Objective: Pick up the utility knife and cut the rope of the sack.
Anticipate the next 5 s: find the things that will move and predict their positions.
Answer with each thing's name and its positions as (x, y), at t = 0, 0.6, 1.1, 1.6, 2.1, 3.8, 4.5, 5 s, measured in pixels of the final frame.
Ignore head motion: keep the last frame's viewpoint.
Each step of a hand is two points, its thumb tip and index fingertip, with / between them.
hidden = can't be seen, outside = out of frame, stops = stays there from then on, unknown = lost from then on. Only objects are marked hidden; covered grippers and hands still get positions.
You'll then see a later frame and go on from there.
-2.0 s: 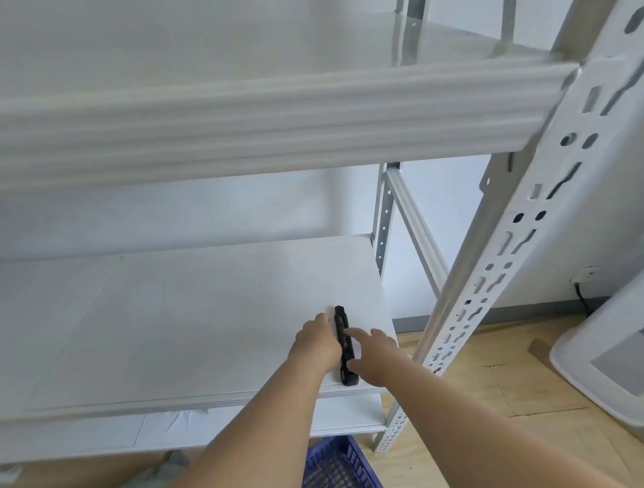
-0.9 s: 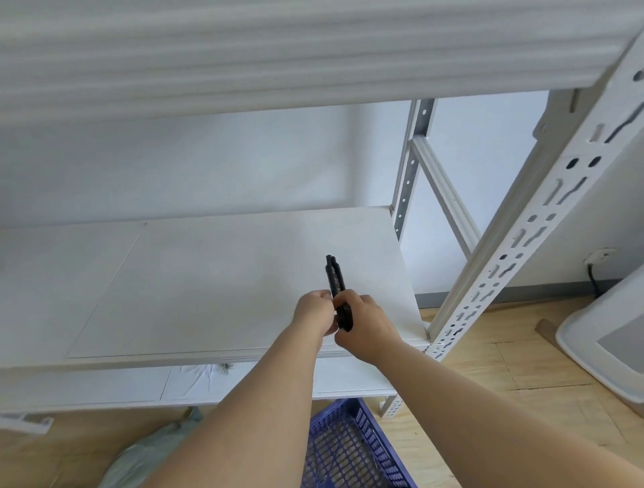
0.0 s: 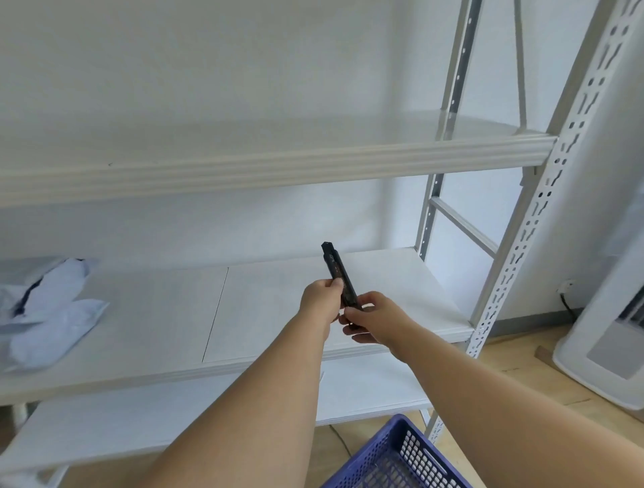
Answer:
black utility knife: (342, 283) (360, 342) (370, 411) outside outside outside outside outside
left hand: (336, 283)/(347, 288) (352, 336)/(359, 335) (368, 404)/(369, 403) outside/(271, 475) outside outside outside outside
right hand: (346, 312)/(350, 308) (368, 350)/(363, 370) (378, 412)/(369, 429) outside outside outside outside outside

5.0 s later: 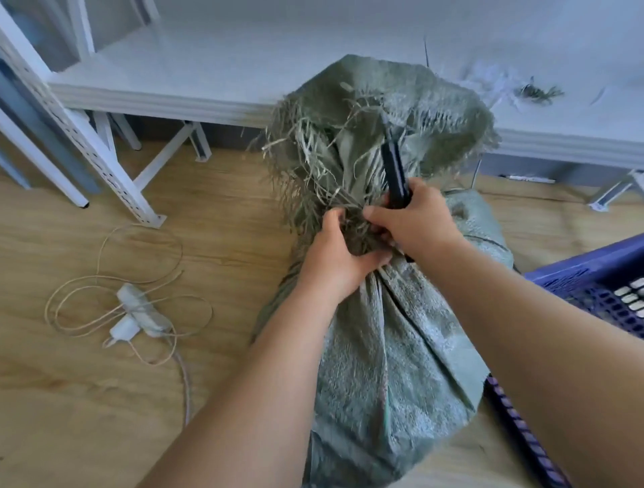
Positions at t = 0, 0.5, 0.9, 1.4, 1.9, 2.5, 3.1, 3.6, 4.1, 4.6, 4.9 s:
black utility knife: (397, 189) (377, 193) (371, 209) (385, 209) (380, 211) (385, 213) (379, 220) (401, 200) (367, 260) (369, 266) (369, 269)
green woven sack: (387, 327) (372, 323) (368, 326) (362, 322) (368, 331) (367, 333) (368, 340) (367, 325) (361, 319) (356, 321) (362, 320)
thin sack rope: (360, 229) (324, 228) (321, 238) (323, 237) (331, 242) (342, 247) (349, 269) (327, 225) (322, 222) stops
left hand: (395, 247)/(349, 211) (320, 225)/(313, 225) (269, 203)/(268, 163) (289, 234)/(290, 228) (335, 227)/(333, 227) (334, 250)/(334, 239) (350, 268)/(346, 265) (335, 227)/(328, 220) (326, 223)/(320, 218) (319, 217)/(320, 219) (316, 227)/(319, 221)
right hand: (363, 210)/(383, 204) (357, 211)/(367, 200) (353, 227)/(360, 218) (360, 227)/(372, 217) (355, 229)/(370, 220) (358, 232)/(372, 224) (356, 240)/(369, 232) (373, 200)/(380, 198) (347, 223)/(339, 245) (347, 235)/(345, 258) (347, 241)/(348, 268)

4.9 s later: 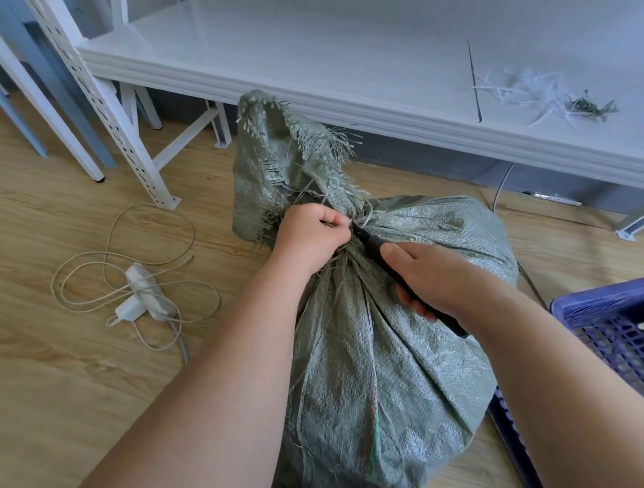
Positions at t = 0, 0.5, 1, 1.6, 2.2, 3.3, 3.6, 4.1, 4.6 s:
black utility knife: (402, 277) (403, 277) (401, 279) (391, 270) (393, 267) (400, 265) (395, 261) (402, 273) (400, 272)
left hand: (347, 226)/(351, 220) (344, 223)/(347, 218) (344, 226)/(344, 223) (348, 223)/(339, 216) (344, 221)/(347, 213) (359, 217)/(359, 215) (351, 212)/(353, 209) (343, 211)/(347, 208) (342, 213)/(346, 208)
right hand: (383, 245)/(379, 273) (380, 246)/(377, 276) (378, 245)/(375, 274) (376, 239)/(377, 273) (377, 234)/(370, 255) (383, 233)/(374, 252) (381, 232)/(373, 255) (382, 235)/(384, 272) (382, 235)/(381, 271)

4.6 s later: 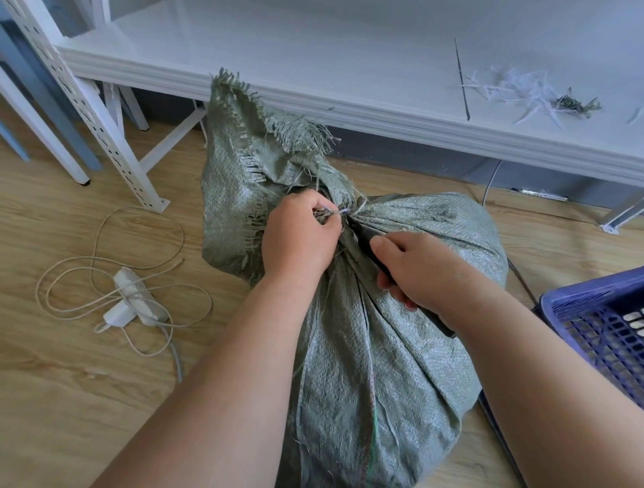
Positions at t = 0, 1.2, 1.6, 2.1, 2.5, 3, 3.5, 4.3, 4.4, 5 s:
black utility knife: (392, 272) (392, 270) (386, 256) (395, 263) (394, 266) (397, 271) (395, 271) (391, 275) (393, 274) (443, 213)
thin sack rope: (345, 211) (349, 211) (346, 209) (349, 209) (349, 208) (349, 210) (349, 211) (347, 214) (349, 213) (320, 238)
left hand: (333, 213)/(337, 208) (340, 212)/(342, 209) (341, 210)/(341, 207) (343, 210)/(345, 203) (341, 205)/(343, 206) (337, 200)/(336, 204) (351, 218)/(345, 207) (339, 215)/(343, 212) (342, 217)/(345, 212) (318, 235)/(322, 237)
right hand: (373, 235)/(373, 270) (372, 233)/(372, 265) (368, 229)/(365, 252) (373, 228)/(371, 256) (373, 228)/(369, 256) (376, 233)/(372, 261) (375, 232)/(374, 260) (372, 237)/(364, 264) (375, 236)/(370, 266) (428, 158)/(406, 193)

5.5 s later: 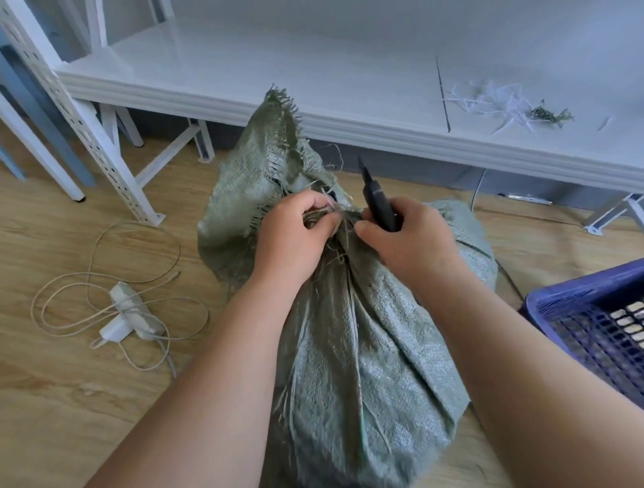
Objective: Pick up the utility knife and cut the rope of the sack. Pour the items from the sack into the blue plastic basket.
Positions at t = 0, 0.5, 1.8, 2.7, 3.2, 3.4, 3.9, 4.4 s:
black utility knife: (385, 218) (406, 193) (616, 138) (612, 125) (572, 128) (559, 129) (503, 210) (418, 234)
green woven sack: (357, 327) (362, 329) (464, 254) (464, 254) (464, 254) (464, 254) (464, 254) (361, 334)
thin sack rope: (337, 209) (357, 213) (518, 131) (550, 110) (552, 115) stops
left hand: (337, 210)/(336, 207) (351, 213)/(347, 207) (561, 106)/(557, 118) (533, 85)/(538, 76) (522, 121)/(506, 96) (579, 130)/(544, 119) (450, 214)/(461, 207) (290, 210)/(251, 204)
right hand: (356, 220)/(361, 216) (379, 196)/(379, 202) (587, 113)/(582, 116) (580, 117)/(578, 119) (567, 90)/(553, 116) (570, 102)/(562, 110) (510, 189)/(485, 202) (413, 249)/(401, 219)

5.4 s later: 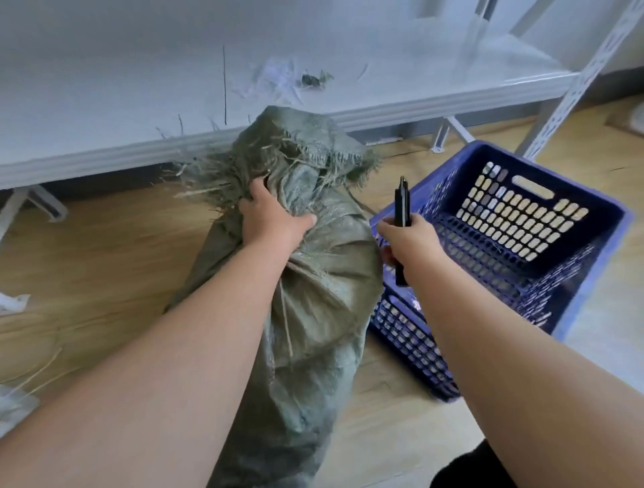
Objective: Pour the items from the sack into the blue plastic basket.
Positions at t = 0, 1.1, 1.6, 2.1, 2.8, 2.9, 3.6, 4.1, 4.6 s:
black utility knife: (402, 233) (361, 249) (306, 182) (341, 187) (310, 231) (315, 234) (393, 249) (428, 166) (519, 130)
green woven sack: (302, 302) (272, 305) (299, 327) (305, 320) (286, 327) (285, 323) (313, 296) (321, 256) (352, 233)
blue plastic basket: (493, 267) (455, 264) (490, 252) stops
left hand: (313, 211)/(261, 178) (268, 236)/(225, 174) (353, 270)/(346, 245) (332, 249)/(301, 209) (216, 302)/(223, 270) (225, 287)/(227, 278) (304, 151)/(313, 151) (344, 118)/(354, 124) (378, 100)/(396, 88)
right hand: (378, 223)/(385, 224) (338, 243)/(341, 241) (308, 202)/(299, 181) (348, 205)/(342, 190) (305, 252)/(309, 232) (310, 253)/(312, 234) (383, 236)/(384, 227) (429, 173)/(424, 151) (494, 133)/(492, 144)

